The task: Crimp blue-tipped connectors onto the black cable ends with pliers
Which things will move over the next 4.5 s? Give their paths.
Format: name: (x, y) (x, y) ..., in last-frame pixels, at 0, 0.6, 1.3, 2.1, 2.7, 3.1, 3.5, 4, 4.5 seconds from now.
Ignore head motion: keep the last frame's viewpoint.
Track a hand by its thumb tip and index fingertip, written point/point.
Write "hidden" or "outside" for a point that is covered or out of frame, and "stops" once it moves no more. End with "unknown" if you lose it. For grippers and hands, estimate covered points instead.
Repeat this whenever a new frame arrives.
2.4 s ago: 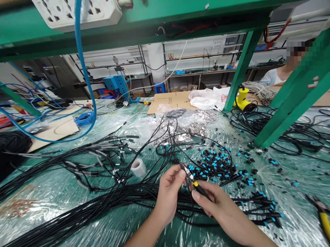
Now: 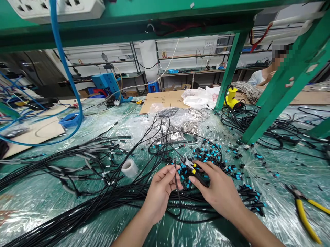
black-handled pliers with yellow collars: (196, 170) (193, 172) (192, 175) (192, 173) (193, 178) (206, 159) (197, 170) (209, 173) (228, 170)
thin black cable: (178, 195) (174, 197) (171, 199) (174, 200) (173, 199) (175, 203) (177, 203) (183, 204) (183, 206)
left hand: (176, 167)/(180, 170) (178, 172)/(176, 170) (176, 171)/(176, 169) (177, 172)/(176, 170) (174, 170)/(178, 167) (174, 172)/(178, 166) (175, 171)/(179, 162) (189, 185)/(194, 184) (189, 182)/(191, 186)
right hand: (193, 176)/(193, 161) (196, 176)/(192, 158) (191, 180)/(188, 166) (191, 180)/(191, 160) (197, 179)/(183, 187) (200, 166)/(195, 161) (195, 176)/(194, 159) (194, 178)/(195, 176) (208, 168)/(210, 167)

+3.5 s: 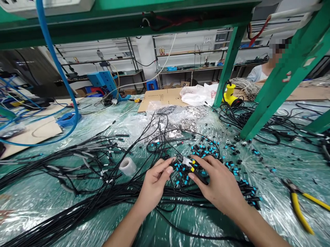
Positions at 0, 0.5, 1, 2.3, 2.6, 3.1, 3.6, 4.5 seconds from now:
black-handled pliers with yellow collars: (194, 167) (205, 169) (224, 166) (238, 155) (262, 148) (300, 140) (275, 138) (198, 182)
thin black cable: hidden hidden hidden hidden hidden (211, 175) (200, 142) (150, 201)
left hand: (171, 168)/(176, 159) (185, 181)/(191, 181) (186, 179)/(188, 183) (145, 130)/(132, 120) (185, 169)/(187, 163) (205, 182)/(205, 179) (202, 147)/(200, 146) (167, 162)/(170, 162)
right hand: (192, 173)/(191, 156) (191, 174)/(191, 172) (204, 165)/(206, 164) (223, 153)/(227, 149) (240, 146)/(245, 142) (272, 137)/(274, 133) (251, 140)/(251, 136) (197, 193)/(197, 195)

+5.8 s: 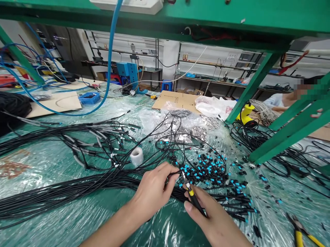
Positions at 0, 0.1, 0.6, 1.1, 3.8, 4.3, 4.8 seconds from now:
black-handled pliers with yellow collars: (192, 194) (192, 194) (192, 193) (191, 192) hidden (211, 218) (207, 214)
thin black cable: (168, 178) (169, 178) (169, 179) (168, 179) (182, 203) (181, 201) (179, 196)
left hand: (175, 175)/(179, 174) (176, 177)/(179, 175) (176, 177)/(180, 175) (176, 176)/(180, 175) (191, 201)/(197, 202) (190, 196)/(194, 202) (187, 192)/(191, 198)
right hand: (187, 202)/(183, 185) (187, 202)/(183, 184) (187, 201)/(183, 185) (187, 201)/(185, 195) unknown

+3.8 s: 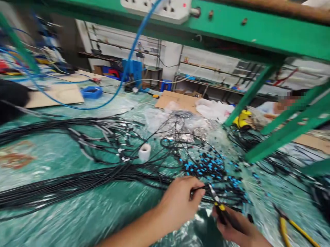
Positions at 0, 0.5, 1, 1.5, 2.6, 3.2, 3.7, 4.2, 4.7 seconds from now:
black-handled pliers with yellow collars: hidden (217, 205) (212, 202) (210, 202) (202, 172) (198, 179) (196, 180) (197, 178) (198, 177)
thin black cable: (193, 192) (191, 191) (188, 187) (188, 187) (180, 191) (185, 193) stops
left hand: (202, 190)/(206, 191) (199, 187)/(202, 192) (195, 183)/(198, 189) (195, 184)/(198, 188) (188, 163)/(189, 162) (187, 167)/(192, 162) (186, 166)/(191, 164) (184, 163)/(185, 158) (187, 164)/(188, 160)

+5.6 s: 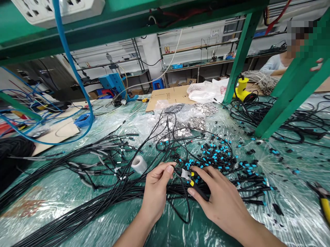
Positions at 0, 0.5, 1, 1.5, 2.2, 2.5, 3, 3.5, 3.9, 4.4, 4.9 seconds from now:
black-handled pliers with yellow collars: (193, 180) (192, 182) (191, 190) (194, 182) (191, 187) (191, 191) (194, 183) (192, 183) (194, 180) stops
thin black cable: (173, 206) (174, 206) (173, 207) (175, 207) (175, 209) (174, 209) (175, 207) (175, 208) (177, 210) stops
left hand: (172, 167)/(175, 166) (171, 166)/(175, 167) (171, 165)/(176, 172) (173, 166)/(177, 177) (172, 166)/(177, 170) (171, 166)/(177, 170) (172, 166)/(177, 166) (171, 165)/(176, 165) (173, 166)/(178, 166) (176, 170)/(181, 169) (174, 170)/(180, 173)
right hand: (192, 188)/(192, 168) (192, 189)/(189, 176) (191, 199)/(183, 201) (193, 192)/(190, 175) (188, 198)/(190, 199) (190, 202)/(183, 200) (192, 193)/(190, 182) (191, 193)/(188, 182) (193, 187)/(193, 169) (195, 187)/(194, 166) (193, 187)/(190, 173)

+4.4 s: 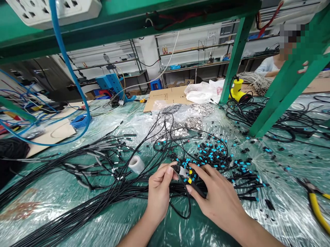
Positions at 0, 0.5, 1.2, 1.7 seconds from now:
thin black cable: (174, 207) (173, 208) (174, 211) (175, 214)
right hand: (191, 185)/(190, 165) (189, 185)/(186, 171) (192, 182)/(190, 163) (191, 183)/(189, 166)

